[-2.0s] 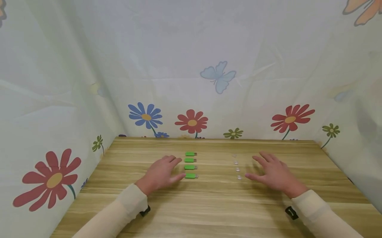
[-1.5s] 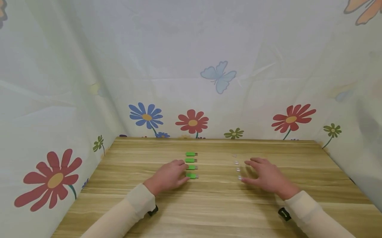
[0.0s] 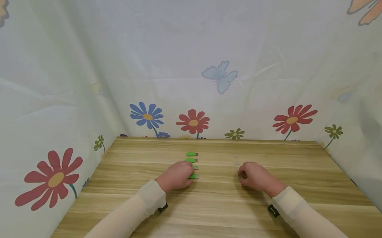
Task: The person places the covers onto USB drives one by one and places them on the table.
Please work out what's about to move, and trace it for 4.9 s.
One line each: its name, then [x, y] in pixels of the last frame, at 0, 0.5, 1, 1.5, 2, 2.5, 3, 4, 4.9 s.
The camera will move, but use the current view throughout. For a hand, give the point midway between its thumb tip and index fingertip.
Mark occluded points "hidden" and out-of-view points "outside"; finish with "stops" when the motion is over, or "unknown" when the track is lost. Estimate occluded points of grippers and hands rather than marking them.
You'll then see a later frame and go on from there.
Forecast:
green USB drive: [193, 177] [193, 177] [194, 176] [194, 177] [194, 176] [195, 176] [199, 177] [206, 181] [208, 181]
clear plastic USB cap: [241, 177] hidden hidden hidden hidden [239, 175] [233, 178] [222, 181] [219, 182]
left hand: [195, 178] [195, 176] [195, 177] [194, 176] [195, 175] [198, 177] [203, 177] [210, 180] [211, 181]
right hand: [241, 177] [242, 177] [243, 178] [243, 177] [243, 177] [240, 175] [234, 178] [222, 180] [220, 181]

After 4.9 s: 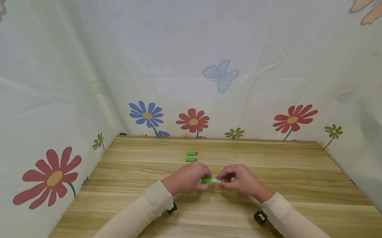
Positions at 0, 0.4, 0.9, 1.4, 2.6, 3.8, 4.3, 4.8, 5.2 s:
left hand: [211, 181] [211, 180] [213, 180] [214, 180] [215, 178] [216, 179] [210, 167] [197, 165] [193, 167]
right hand: [220, 181] [219, 180] [219, 180] [219, 179] [219, 177] [220, 177] [227, 168] [240, 166] [240, 168]

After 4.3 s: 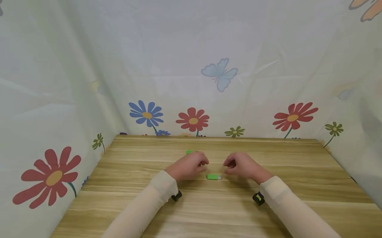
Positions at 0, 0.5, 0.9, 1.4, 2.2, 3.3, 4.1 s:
left hand: [210, 166] [198, 164] [194, 166] [193, 166] [193, 167] [194, 166] [198, 165]
right hand: [227, 167] [240, 165] stops

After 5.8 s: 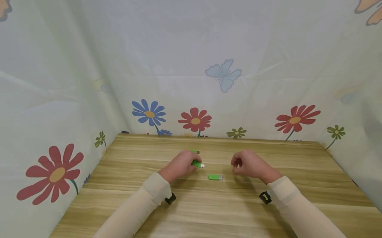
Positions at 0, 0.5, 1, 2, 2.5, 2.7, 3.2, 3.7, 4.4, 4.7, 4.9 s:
green USB drive: [198, 164] [200, 164] [203, 167] [208, 170] [208, 170] [209, 170] [209, 171] [210, 169] [213, 165] [213, 168] [213, 169]
clear plastic USB cap: [233, 167] [231, 167] [225, 169] [217, 171] [216, 171] [216, 171] [216, 171] [216, 170] [219, 166] [218, 169] [218, 169]
left hand: [202, 165] [205, 167] [209, 169] [213, 172] [214, 172] [214, 173] [215, 174] [215, 173] stops
right hand: [236, 166] [231, 166] [226, 169] [219, 172] [218, 172] [217, 173] [217, 172] [217, 171] [220, 166] stops

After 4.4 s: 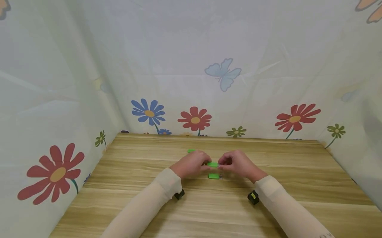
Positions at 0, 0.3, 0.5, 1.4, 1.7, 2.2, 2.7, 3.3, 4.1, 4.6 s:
left hand: [213, 168] [213, 169] [213, 170] [212, 169] [212, 169] [207, 157] [199, 154] [194, 157] stops
right hand: [220, 165] [220, 168] [220, 168] [220, 168] [220, 168] [224, 163] [237, 155] [240, 160] stops

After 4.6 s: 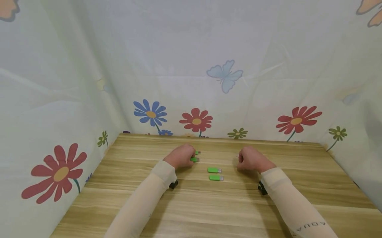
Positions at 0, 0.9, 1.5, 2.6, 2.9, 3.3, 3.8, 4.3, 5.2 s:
green USB drive: [195, 160] [199, 160] [203, 166] [210, 176] stops
clear plastic USB cap: hidden [242, 164] [234, 167] [224, 177] [222, 177] [222, 177] [223, 177] [221, 177] [219, 176]
left hand: [193, 160] [201, 161] [206, 167] [212, 177] [213, 177] stops
right hand: [242, 164] [244, 163] [236, 166] [226, 176] [224, 176] [224, 177] [224, 176] [223, 177] [220, 176]

